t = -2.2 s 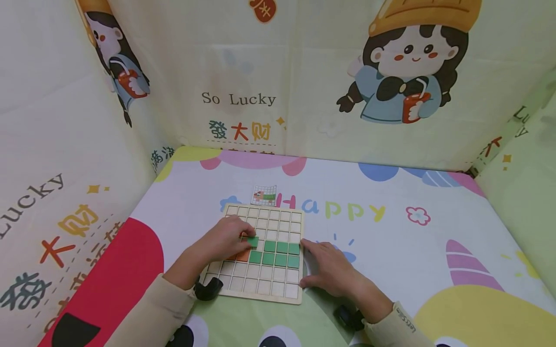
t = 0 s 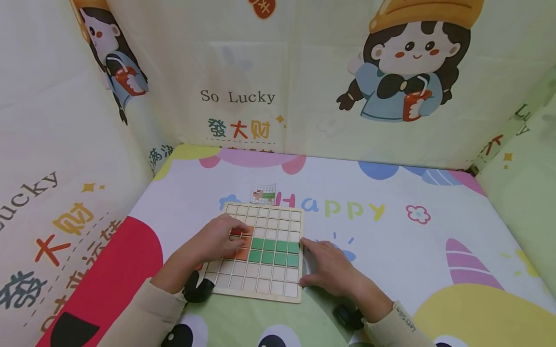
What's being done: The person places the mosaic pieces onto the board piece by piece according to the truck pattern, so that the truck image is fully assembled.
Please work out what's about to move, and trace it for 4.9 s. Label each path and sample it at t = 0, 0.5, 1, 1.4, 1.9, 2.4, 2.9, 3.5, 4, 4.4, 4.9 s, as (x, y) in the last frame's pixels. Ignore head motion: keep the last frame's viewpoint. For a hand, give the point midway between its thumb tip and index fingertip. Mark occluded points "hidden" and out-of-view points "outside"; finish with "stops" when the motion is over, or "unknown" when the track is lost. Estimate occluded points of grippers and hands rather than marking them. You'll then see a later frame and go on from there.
orange round piece: hidden hidden (200, 252) (201, 252) (202, 251) (204, 245) (205, 239) (221, 238) (243, 242) (260, 255) (274, 263)
left hand: (245, 240) (223, 242) (205, 251) (202, 254) (202, 256) (204, 251) (205, 243) (220, 242) (243, 251) (260, 259) (276, 268)

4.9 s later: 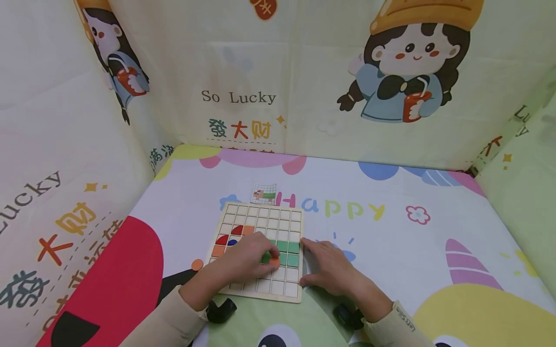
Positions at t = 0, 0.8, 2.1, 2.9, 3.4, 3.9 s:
orange round piece: (275, 262) (278, 269) stops
left hand: (277, 268) (281, 275) (282, 280) (285, 269) (266, 259) (235, 246)

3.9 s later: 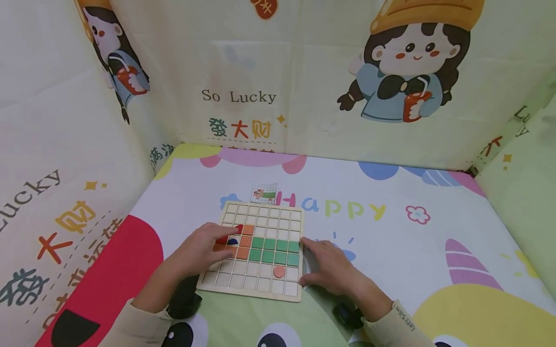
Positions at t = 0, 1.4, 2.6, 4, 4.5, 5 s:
orange round piece: (197, 263) (197, 263) (206, 252) (226, 265) stops
left hand: (235, 245) (197, 261) (206, 257) (226, 270) stops

